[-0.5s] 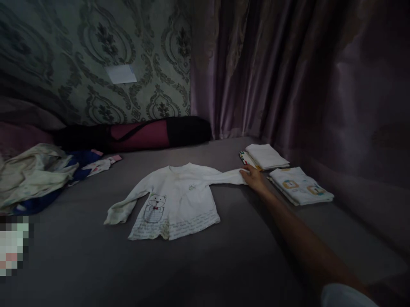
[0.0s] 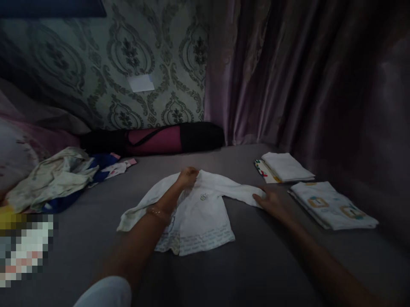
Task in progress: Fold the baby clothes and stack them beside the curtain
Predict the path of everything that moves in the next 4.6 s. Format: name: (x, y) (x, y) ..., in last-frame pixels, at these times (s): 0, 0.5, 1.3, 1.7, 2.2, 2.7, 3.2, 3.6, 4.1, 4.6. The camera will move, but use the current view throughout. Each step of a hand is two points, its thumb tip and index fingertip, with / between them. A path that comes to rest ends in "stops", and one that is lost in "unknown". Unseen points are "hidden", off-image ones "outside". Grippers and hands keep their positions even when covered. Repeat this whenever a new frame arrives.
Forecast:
right hand: (255, 194)/(256, 188) (256, 195)/(256, 189) (262, 186)/(259, 185) (262, 187)/(260, 178) (267, 184)/(262, 184) (268, 191)/(261, 183) (230, 234)/(225, 228) (246, 236)/(239, 235) (220, 187)/(218, 181) (218, 187)/(219, 178)

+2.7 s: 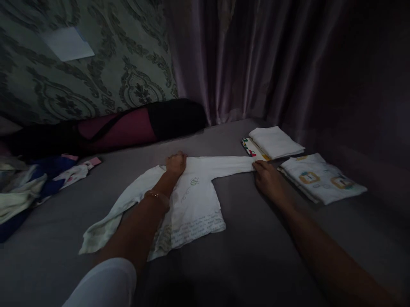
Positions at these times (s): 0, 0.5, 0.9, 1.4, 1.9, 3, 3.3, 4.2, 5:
white baby shirt with bear print: (178, 199) (175, 206) (174, 206) (174, 203) (174, 203) (180, 201) (181, 200) (182, 202) (179, 200)
left hand: (186, 155)/(182, 158) (190, 202)/(196, 192) (200, 231)/(205, 211) (243, 251)/(234, 216) (225, 268)/(223, 222) (64, 234)/(83, 221) (74, 220)/(77, 219) (77, 201)/(80, 202) (69, 204)/(68, 202)
right hand: (258, 172)/(250, 164) (218, 234)/(212, 227) (236, 229)/(230, 228) (206, 176)/(202, 169) (203, 176)/(204, 165) (160, 164)/(158, 162) (158, 167)/(156, 166) (157, 165)/(158, 164) (156, 168)/(149, 165)

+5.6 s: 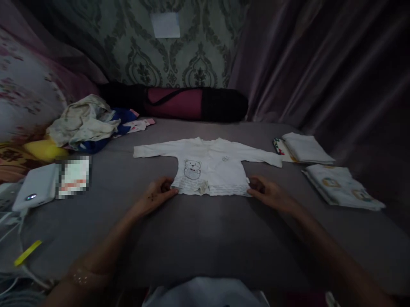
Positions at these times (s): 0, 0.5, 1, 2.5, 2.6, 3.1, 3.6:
left hand: (178, 189)/(175, 182) (171, 188)/(175, 181) (200, 192)/(210, 188) (173, 188)/(178, 175) (170, 190)/(178, 178) (167, 192)/(174, 187) (177, 177)/(174, 181)
right hand: (249, 188)/(247, 178) (255, 194)/(246, 189) (221, 194)/(213, 193) (192, 170)/(194, 159) (191, 171)/(193, 160) (192, 170)/(194, 160) (184, 145)/(185, 140)

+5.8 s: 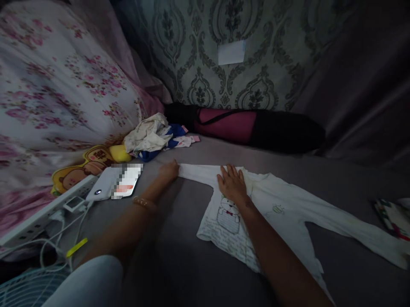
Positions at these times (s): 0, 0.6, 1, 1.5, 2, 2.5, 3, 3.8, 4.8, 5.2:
white baby shirt with bear print: (255, 220) (255, 218) (254, 220) (249, 216) (249, 221) (246, 216) (248, 216) (244, 215) (245, 215) (255, 219)
left hand: (177, 167)/(175, 166) (230, 175)/(226, 167) (204, 174)/(201, 166) (185, 169)/(185, 164) unknown
right hand: (219, 176)/(222, 167) (222, 181)/(222, 168) (222, 177)/(223, 167) (220, 176)/(222, 167) (306, 186)/(295, 184) (395, 253)/(400, 262) (391, 242)/(392, 238) (404, 242)/(391, 237) (345, 227)/(353, 216) (274, 201)/(271, 187)

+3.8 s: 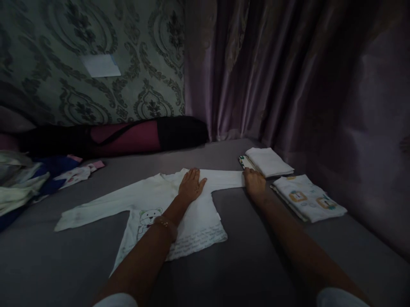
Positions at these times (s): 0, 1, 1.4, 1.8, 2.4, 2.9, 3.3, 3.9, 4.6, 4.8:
left hand: (205, 179)/(199, 171) (204, 179)/(199, 171) (172, 178)/(169, 170) (160, 185)/(151, 178) (193, 177)/(196, 173) (196, 190)/(198, 179) (190, 182)/(194, 175) (168, 179)/(176, 176) (168, 187)/(176, 177) (169, 186)/(176, 177)
right hand: (247, 173)/(245, 173) (229, 180)/(232, 171) (184, 188)/(183, 178) (184, 186)/(185, 175) (184, 211)/(176, 200) (187, 269)/(172, 244) outside/(158, 306) (145, 215)/(138, 203) (120, 287)/(113, 258) outside/(103, 284)

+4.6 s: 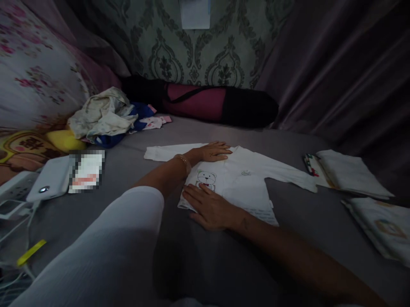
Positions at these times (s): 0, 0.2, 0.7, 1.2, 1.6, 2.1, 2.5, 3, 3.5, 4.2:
left hand: (226, 159)/(232, 153) (226, 158)/(232, 153) (201, 163)/(196, 166) (193, 199)/(182, 203) (191, 198)/(180, 196) (187, 188)/(176, 193) (191, 175)/(187, 176) (243, 165)/(245, 159) (228, 158)/(219, 146) (227, 185)/(226, 168)
right hand: (190, 217)/(183, 195) (183, 242)/(178, 209) (267, 214)/(257, 215) (268, 214)/(273, 224) (270, 215)/(275, 226) (278, 201)/(282, 214) (322, 185)/(317, 186) (317, 176)/(314, 175) (243, 160)/(245, 150) (237, 184)/(230, 170)

